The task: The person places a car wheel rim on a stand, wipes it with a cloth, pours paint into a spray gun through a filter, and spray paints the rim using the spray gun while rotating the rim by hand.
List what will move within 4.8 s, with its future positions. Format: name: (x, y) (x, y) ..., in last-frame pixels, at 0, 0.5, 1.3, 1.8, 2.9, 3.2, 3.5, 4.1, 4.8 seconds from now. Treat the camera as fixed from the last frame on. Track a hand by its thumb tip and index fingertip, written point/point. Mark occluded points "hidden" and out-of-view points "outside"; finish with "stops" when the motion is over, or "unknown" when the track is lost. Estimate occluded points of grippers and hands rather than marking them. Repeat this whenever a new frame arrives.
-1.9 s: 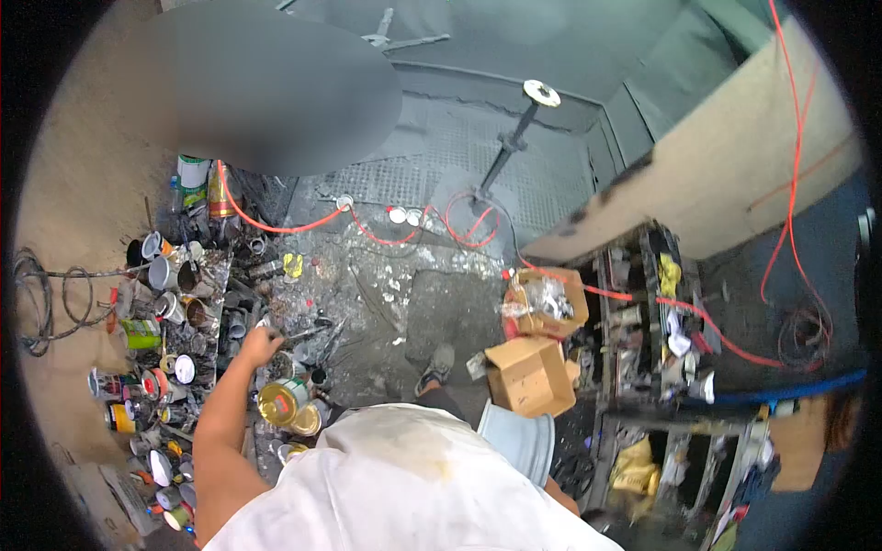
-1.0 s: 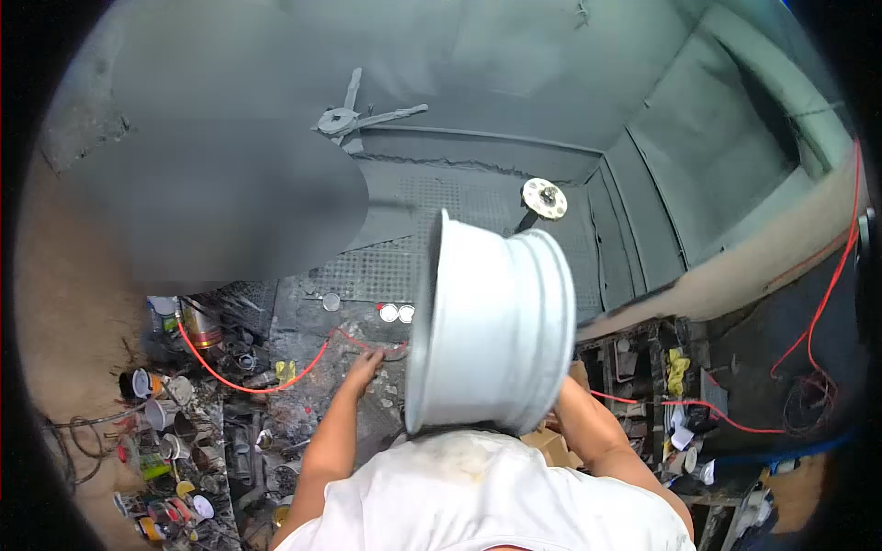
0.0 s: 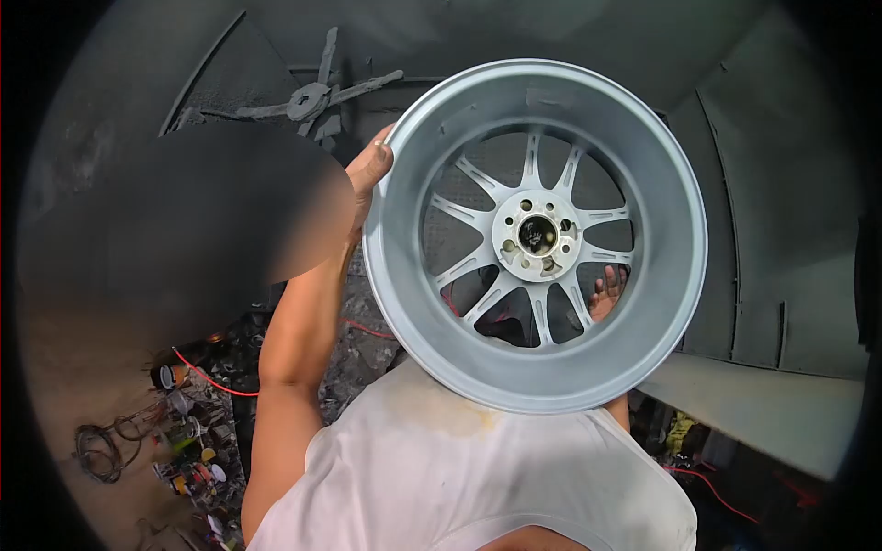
yellow cloth: (679, 431) (679, 431) (679, 431) (679, 431) (690, 533) (561, 465) (573, 452) (628, 274) (502, 183)
left hand: (387, 137)/(411, 124) (409, 124)/(427, 124) (371, 345)/(399, 335) (411, 389)/(412, 387) (516, 461)/(517, 446) (554, 480)/(564, 452) (572, 486)/(573, 474) (438, 379)/(444, 370) (384, 277)/(390, 274)
right hand: (637, 294)/(621, 271) (634, 285)/(613, 265) (516, 419)/(514, 420) (551, 441)/(560, 438) (687, 531)/(698, 544) (588, 471)/(585, 461) (577, 471)/(585, 447) (630, 296)/(630, 249) (495, 216)/(483, 209)

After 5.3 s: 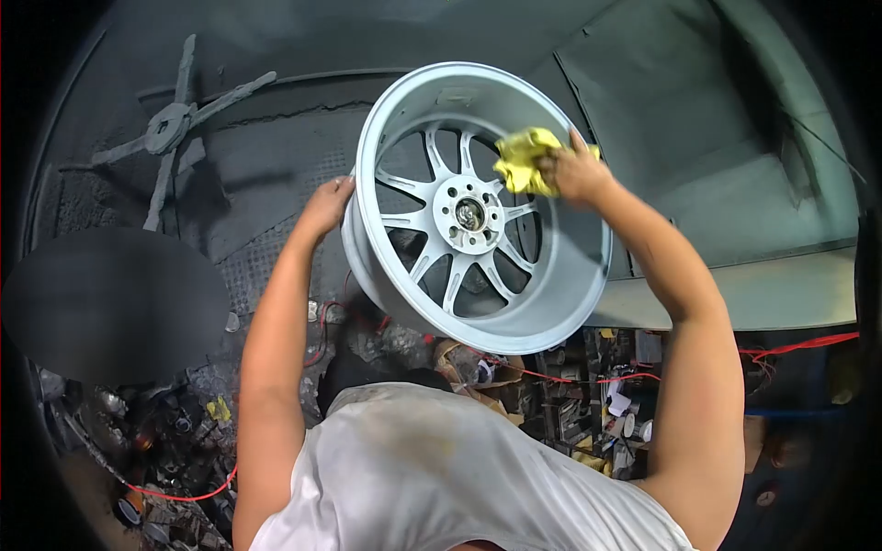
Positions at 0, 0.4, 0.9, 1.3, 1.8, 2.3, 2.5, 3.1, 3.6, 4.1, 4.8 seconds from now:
silver wheel rim: (474, 214) (476, 214) (468, 211) (444, 196) (437, 168) stops
yellow cloth: (529, 161) (421, 289) (502, 65) (561, 368) (618, 382) hidden hidden hidden hidden hidden hidden
left hand: (345, 172)/(354, 181) (349, 182)/(359, 189) (345, 184)/(352, 192) (329, 199)/(336, 196) (437, 460)/(429, 452) (319, 512)/(313, 510) (311, 534)/(306, 534) (245, 540)/(245, 538) (328, 531)/(328, 531) (280, 533)/(279, 531) outside
right hand: (559, 189)/(544, 178) (454, 357)/(426, 328) (526, 97)/(533, 88) (579, 342)/(562, 346) (629, 388)/(628, 387) (430, 438)/(426, 431) (372, 471)/(367, 462) (251, 454)/(252, 443) (268, 432)/(270, 424) (310, 420)/(314, 415) (310, 476)/(313, 468)

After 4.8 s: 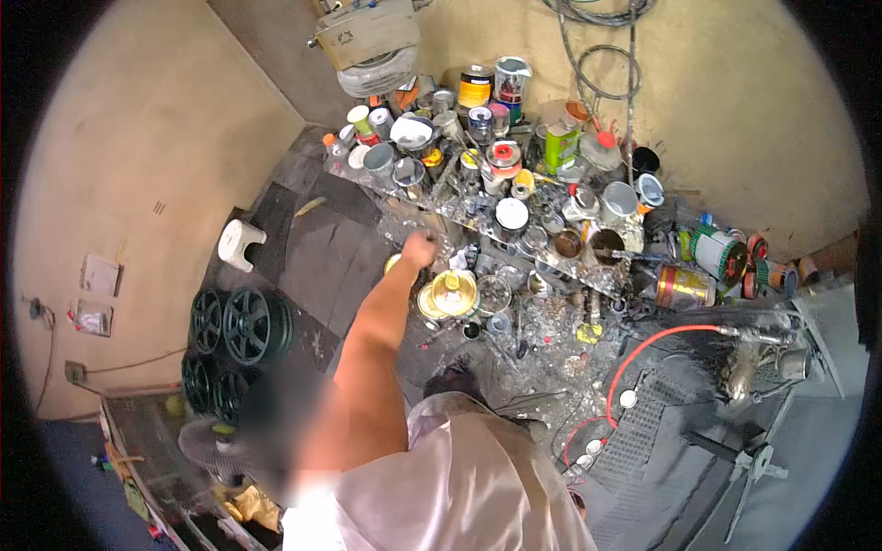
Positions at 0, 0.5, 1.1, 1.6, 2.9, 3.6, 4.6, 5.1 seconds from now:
white paper paint filter: (411, 129) (411, 130) (414, 122) (444, 126) (721, 412) (824, 387) (816, 360) (815, 358)
dark paint mixing cup: (413, 142) (412, 140) (413, 131) (436, 139) (708, 423) (795, 410) (832, 394) (837, 389)
left hand: (439, 243)/(437, 242) (434, 148)/(393, 141) (430, 133)/(401, 126) (455, 140)/(433, 124) (730, 403)/(735, 402) (824, 382)/(827, 380) (813, 360)/(820, 351) (692, 423)/(692, 416)
right hand: (569, 486)/(567, 485) (540, 477)/(543, 479) (527, 491)/(530, 493) (524, 380)/(547, 372) (725, 439)/(718, 424) (807, 424)/(797, 405) (844, 401)/(837, 397) unknown

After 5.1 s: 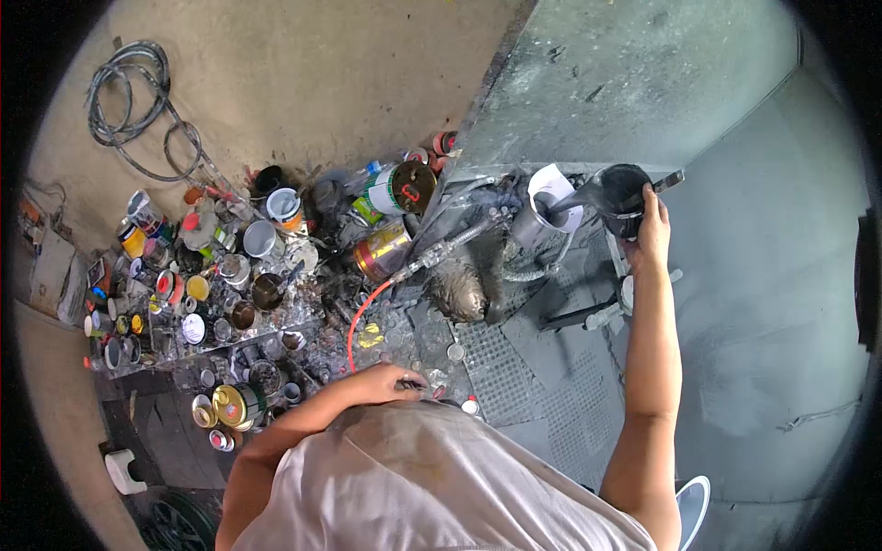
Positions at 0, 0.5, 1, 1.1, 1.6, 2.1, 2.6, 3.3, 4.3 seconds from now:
dark paint mixing cup: (622, 198) (631, 202) (385, 221) (271, 265) (182, 292) (204, 271) (210, 281) stops
left hand: (416, 397)/(420, 385) (327, 434)/(338, 427) (240, 473)/(240, 466) (242, 485)/(239, 479) (226, 519)/(228, 518) (249, 528)/(251, 527) (222, 505)/(223, 503) (226, 469)/(231, 471) (232, 406)/(228, 393)
right hand: (649, 187)/(642, 191) (667, 180)/(643, 183) (421, 199)/(416, 192) (286, 245)/(295, 229) (189, 287)/(201, 286) (213, 267)/(215, 279) (218, 277)/(223, 285) (283, 420)/(290, 419) (412, 495)/(409, 499)

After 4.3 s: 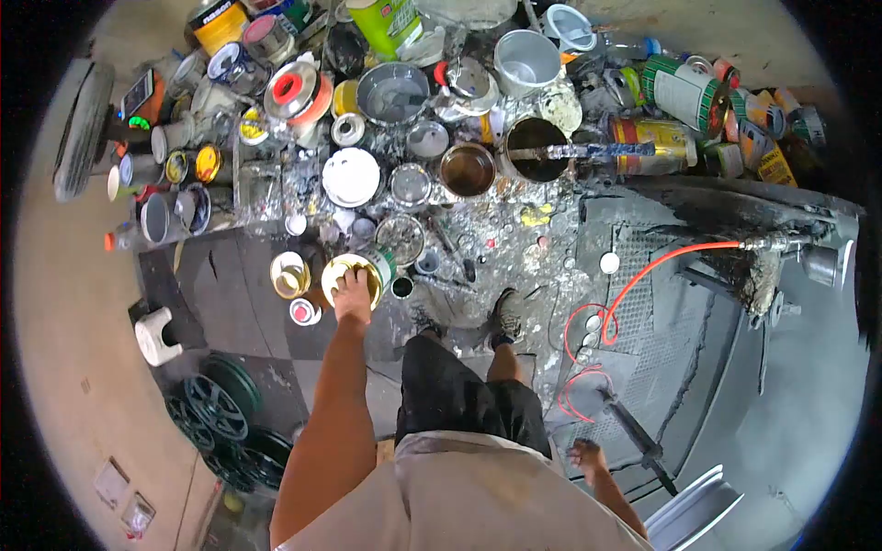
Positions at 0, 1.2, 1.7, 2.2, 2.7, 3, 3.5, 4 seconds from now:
large green and white can with gold top: (358, 278) (682, 395) (815, 399) (826, 408) (828, 430) (829, 436) (826, 443) (821, 443)
left hand: (365, 293)/(362, 273) (738, 487)/(728, 440) unknown
right hand: (580, 441)/(576, 445) (693, 405)/(672, 383) (796, 437)/(792, 419) (815, 446)/(813, 442) (814, 470)/(813, 463) unknown

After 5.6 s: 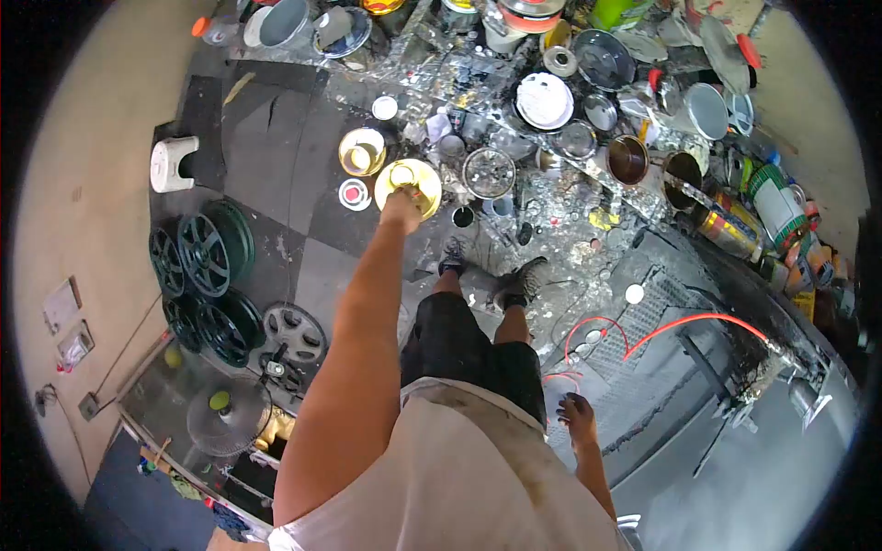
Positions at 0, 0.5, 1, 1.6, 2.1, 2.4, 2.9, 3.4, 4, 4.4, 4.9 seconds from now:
white paper paint filter: (819, 410) (819, 410) (819, 410) (819, 410) (819, 410) (819, 410) (819, 410) (819, 410) (819, 410) (814, 389) (796, 452)
metal spray gun with cup: (798, 390) (798, 390) (798, 390) (798, 390) (798, 390) (798, 390) (798, 390) (798, 390) (798, 390) (798, 365) (781, 430)
left hand: (415, 207)/(413, 192) (393, 146)/(386, 142) (387, 141)/(376, 148) (383, 145)/(375, 138) (379, 125)/(375, 123) (417, 137)/(414, 134) (499, 211)/(487, 211) (492, 245)/(479, 234) (503, 387)/(496, 367) (484, 403)/(471, 382) (526, 422)/(524, 395)
right hand: (567, 400)/(566, 395) (554, 341)/(551, 339) (523, 354)/(525, 354) (525, 350)/(527, 354) (523, 348)/(525, 353) (527, 348)/(529, 353) (539, 356)/(539, 361) (539, 363)/(537, 366) (776, 398)/(775, 394) (789, 339)/(797, 335) (788, 409)/(787, 401)

